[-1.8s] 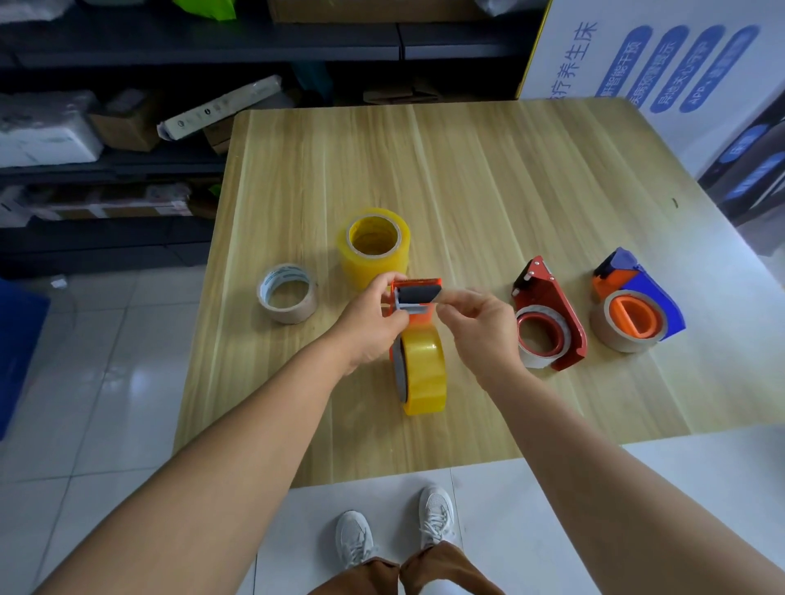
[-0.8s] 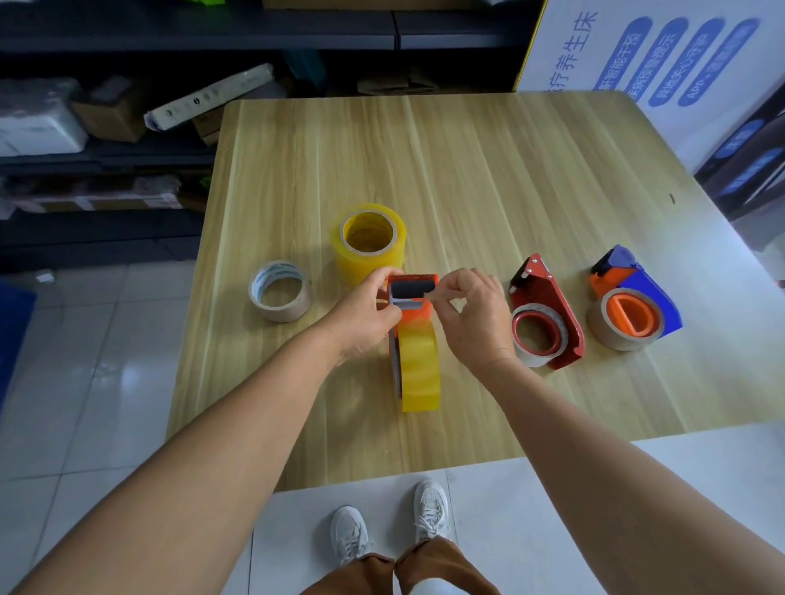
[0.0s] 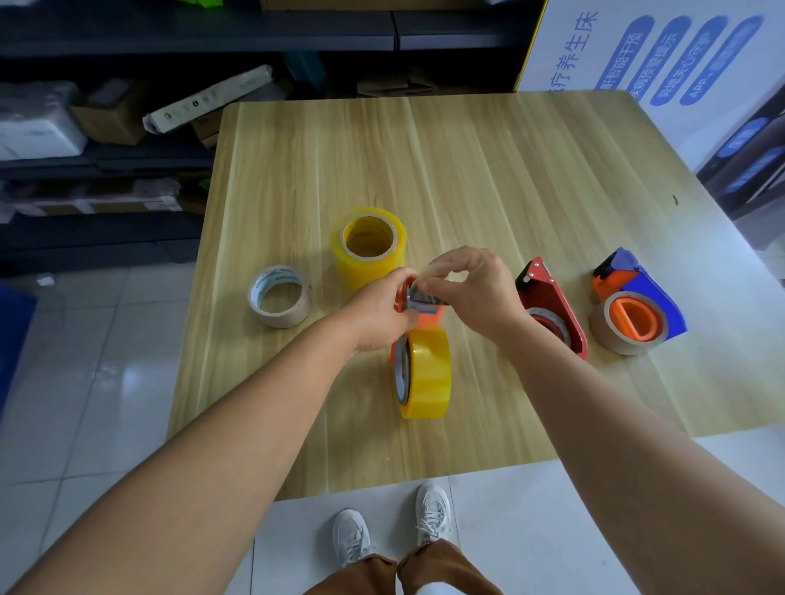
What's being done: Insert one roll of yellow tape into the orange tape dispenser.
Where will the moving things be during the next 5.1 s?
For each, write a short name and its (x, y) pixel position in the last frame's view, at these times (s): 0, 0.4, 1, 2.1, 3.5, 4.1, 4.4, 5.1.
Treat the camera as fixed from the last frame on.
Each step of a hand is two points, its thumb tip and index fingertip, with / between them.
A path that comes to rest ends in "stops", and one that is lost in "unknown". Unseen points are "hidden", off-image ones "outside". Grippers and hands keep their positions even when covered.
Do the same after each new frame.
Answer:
orange tape dispenser with yellow tape: (421, 350) (414, 352) (413, 357) (421, 334) (475, 291) (450, 305) stops
left hand: (427, 311)/(430, 278) (427, 303)/(424, 267) (422, 304)/(424, 297) (425, 308)/(407, 300) (399, 89)/(401, 106) (399, 130)/(418, 154) (406, 121)/(424, 141) (423, 39)/(446, 75)
right hand: (420, 283)/(417, 279) (415, 289)/(421, 285) (425, 250)/(432, 255) (413, 352)/(441, 315) (464, 312)/(485, 259) (417, 299)/(464, 241) (415, 294)/(474, 194) (418, 286)/(454, 201)

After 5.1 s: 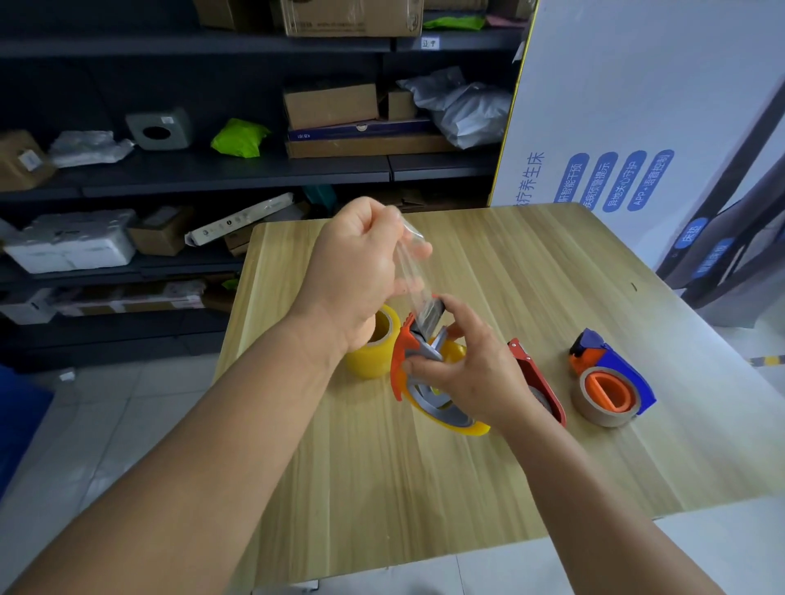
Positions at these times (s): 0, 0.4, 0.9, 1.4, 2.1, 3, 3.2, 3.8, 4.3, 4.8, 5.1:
orange tape dispenser with yellow tape: (428, 372) (430, 360) (438, 372) (441, 364) (431, 358) (400, 353) (388, 355) (347, 409) (306, 488) (254, 532) (244, 529)
left hand: (393, 209)/(407, 228) (363, 128)/(381, 147) (333, 155)/(347, 177) (328, 276)/(336, 286) (351, 314)/(363, 313) (375, 389)/(381, 364) (372, 395)/(373, 365) (326, 454)/(332, 429) (283, 547)/(315, 506) (257, 564)/(278, 567) (258, 560)/(272, 563)
right hand: (403, 360)/(427, 297) (407, 379)/(432, 321) (431, 414)/(444, 369) (443, 405)/(444, 352) (436, 399)/(435, 350) (400, 356)/(412, 340) (381, 347)/(401, 339) (338, 381)/(352, 387) (284, 460)/(295, 457) (251, 519)/(248, 515) (241, 513)/(236, 517)

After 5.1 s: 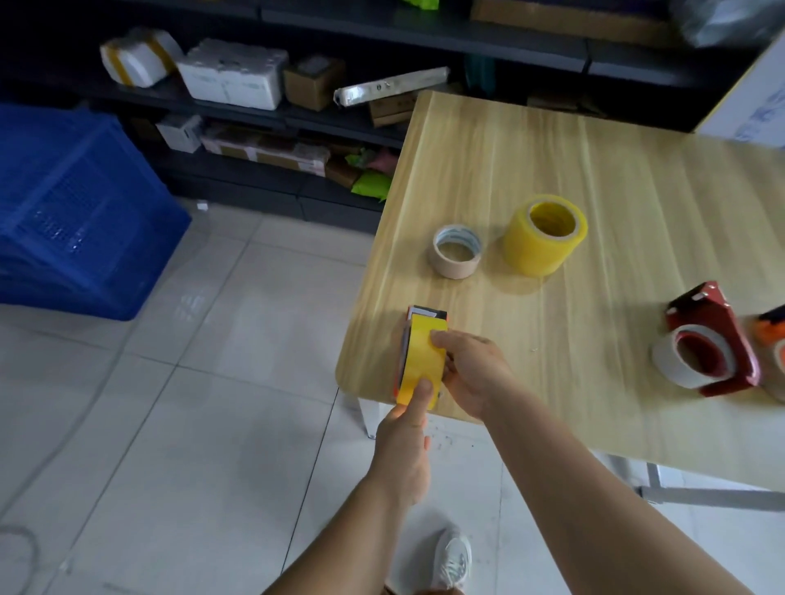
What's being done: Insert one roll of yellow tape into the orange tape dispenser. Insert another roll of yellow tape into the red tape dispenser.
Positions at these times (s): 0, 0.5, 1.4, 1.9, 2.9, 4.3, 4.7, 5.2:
orange tape dispenser with yellow tape: (422, 356) (421, 355) (420, 353) (422, 338) (438, 344) stops
red tape dispenser: (714, 337) (714, 337) (714, 337) (714, 337) (714, 337) (635, 312) (641, 313) (674, 303)
white tape roll: (693, 356) (693, 356) (693, 356) (693, 356) (693, 356) (576, 339) (577, 346) (574, 306)
left hand: (432, 383)/(437, 391) (429, 372)/(402, 379) (423, 370)/(420, 356) (441, 357)/(407, 315) (657, 344)/(639, 297) (583, 315)/(574, 294) (578, 318)/(576, 318) (591, 276)/(585, 281)
right hand: (429, 341)/(424, 342) (426, 333)/(426, 335) (423, 341)/(431, 331) (443, 328)/(445, 321) (680, 324)/(695, 303) (624, 347)/(619, 320) (599, 357)/(638, 319) (598, 319)/(630, 277)

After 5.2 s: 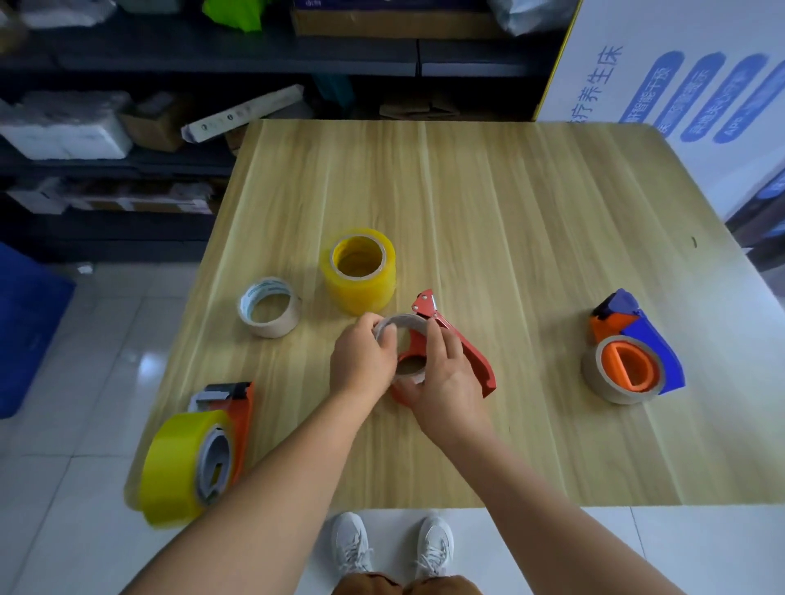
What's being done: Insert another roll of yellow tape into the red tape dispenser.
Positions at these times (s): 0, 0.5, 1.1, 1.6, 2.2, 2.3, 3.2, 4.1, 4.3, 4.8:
red tape dispenser: (451, 345) (432, 354) stops
white tape roll: (402, 342) (302, 297) (270, 297) (263, 293) stops
yellow tape roll: (358, 261) (358, 261) (358, 261) (361, 256) (362, 262) (361, 259) (421, 270) (431, 270) (436, 279) (441, 286)
left hand: (385, 321)/(388, 324) (266, 292)/(263, 275) (232, 286)/(227, 268) (289, 256)/(260, 225) (351, 270)/(314, 247) (347, 266)/(315, 246) (397, 266)/(375, 230) (434, 257)/(418, 237) (419, 246)/(415, 254) (445, 268)/(423, 266)
right hand: (395, 368)/(426, 314) (295, 318)/(321, 258) (263, 304)/(279, 260) (316, 283)/(334, 226) (345, 284)/(394, 230) (347, 281)/(395, 227) (451, 281)/(446, 248) (438, 292)/(445, 241) (442, 296)/(449, 243) (453, 299)/(452, 243)

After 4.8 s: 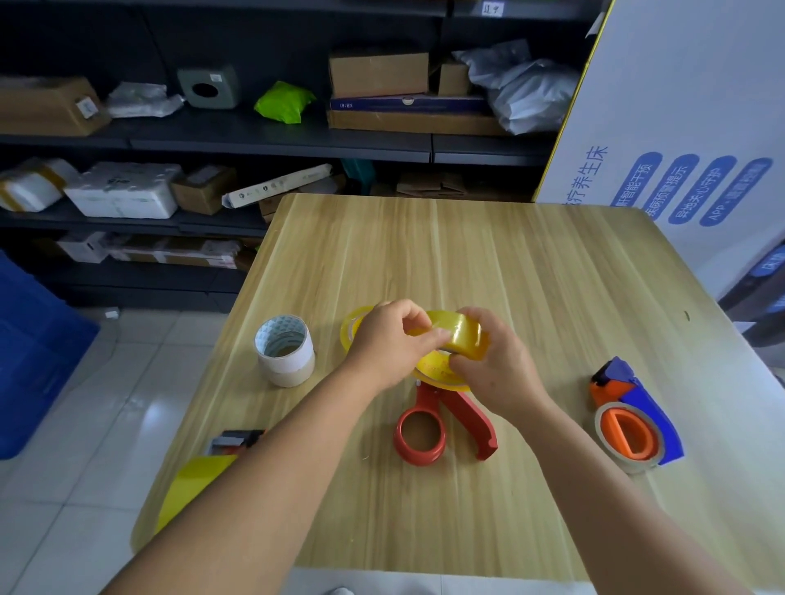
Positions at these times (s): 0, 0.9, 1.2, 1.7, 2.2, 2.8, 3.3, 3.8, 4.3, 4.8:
yellow tape roll: (446, 347) (444, 365) (453, 378) (435, 386) (427, 352) (416, 421) (416, 427) (421, 430) (432, 424) (444, 407)
left hand: (450, 331)/(430, 329) (401, 311)/(422, 293) (419, 348)/(443, 291) (415, 319)/(415, 325) (365, 322)/(372, 327) (397, 400)/(388, 396) (394, 402)/(383, 400) (394, 403)/(392, 410) (383, 415)/(396, 416) (421, 386)/(420, 389)
right hand: (456, 360)/(457, 310) (461, 358)/(458, 319) (466, 353)/(448, 340) (453, 358)/(439, 365) (437, 350)/(450, 319) (443, 405)/(454, 395) (430, 432)/(451, 400) (417, 430)/(449, 385) (407, 448)/(411, 434) (434, 406)/(441, 420)

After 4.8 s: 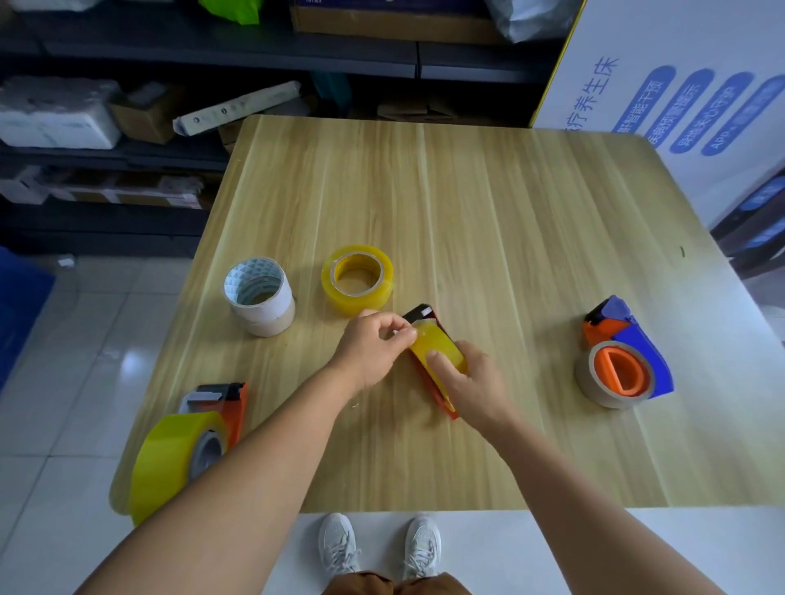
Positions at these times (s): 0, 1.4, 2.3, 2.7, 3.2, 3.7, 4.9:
red tape dispenser: (432, 361) (459, 364) (493, 349) (529, 321) (558, 304) (561, 290) (580, 309)
yellow tape roll: (438, 352) (466, 405) (455, 359) (467, 333) (483, 321) (482, 300) (478, 324)
left hand: (413, 331)/(413, 334) (409, 287)/(417, 291) (419, 275)/(434, 287) (427, 244)/(439, 250) (482, 241)/(466, 246) (479, 134)/(482, 167) (469, 89)/(462, 170)
right hand: (428, 352)/(435, 366) (419, 368)/(447, 335) (420, 368)/(454, 337) (429, 337)/(473, 285) (444, 319)/(489, 266) (446, 316)/(492, 247) (437, 327)/(478, 252)

